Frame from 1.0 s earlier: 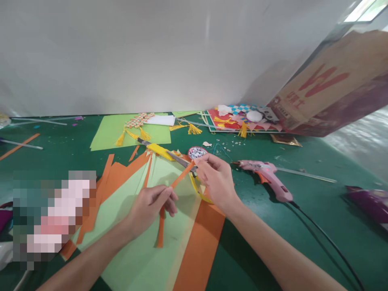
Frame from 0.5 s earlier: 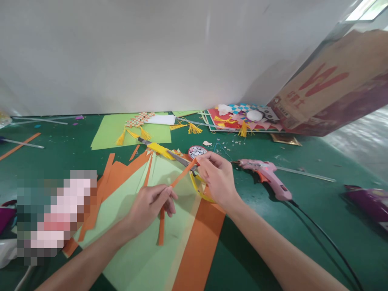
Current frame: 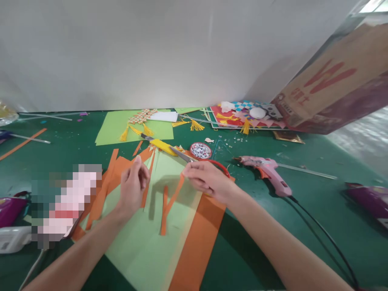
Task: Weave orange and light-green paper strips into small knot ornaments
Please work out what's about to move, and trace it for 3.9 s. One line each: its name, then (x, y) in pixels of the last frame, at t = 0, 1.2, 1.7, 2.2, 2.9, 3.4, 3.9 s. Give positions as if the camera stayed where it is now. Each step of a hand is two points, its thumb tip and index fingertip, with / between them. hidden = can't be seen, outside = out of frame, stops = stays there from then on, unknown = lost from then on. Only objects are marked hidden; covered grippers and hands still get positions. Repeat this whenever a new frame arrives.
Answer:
short orange paper strip: (175, 193) (164, 218) (162, 221) (154, 227) stops
short orange paper strip: (164, 210) (161, 219) (162, 219) (161, 214) (147, 211) (148, 214) (156, 217)
left hand: (141, 155)/(146, 180) (170, 194)/(165, 200) (172, 192)/(165, 200) (162, 174)/(155, 185) (142, 169)/(148, 159) (139, 173)/(153, 160) (147, 173)/(153, 164)
right hand: (183, 173)/(187, 178) (176, 258)/(171, 224) outside/(127, 264) outside (155, 201)/(148, 200) (169, 196)/(154, 203) (163, 198)/(150, 204)

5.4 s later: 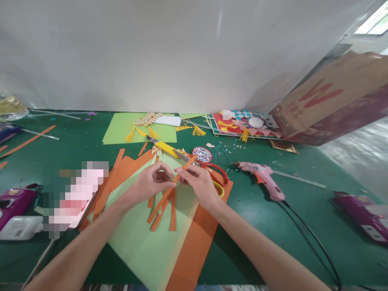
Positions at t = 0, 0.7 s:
long orange paper strip: (172, 186) (184, 177)
left hand: (177, 185)/(169, 178) (178, 189)/(173, 185)
right hand: (176, 168)/(179, 178) (204, 148)/(197, 153)

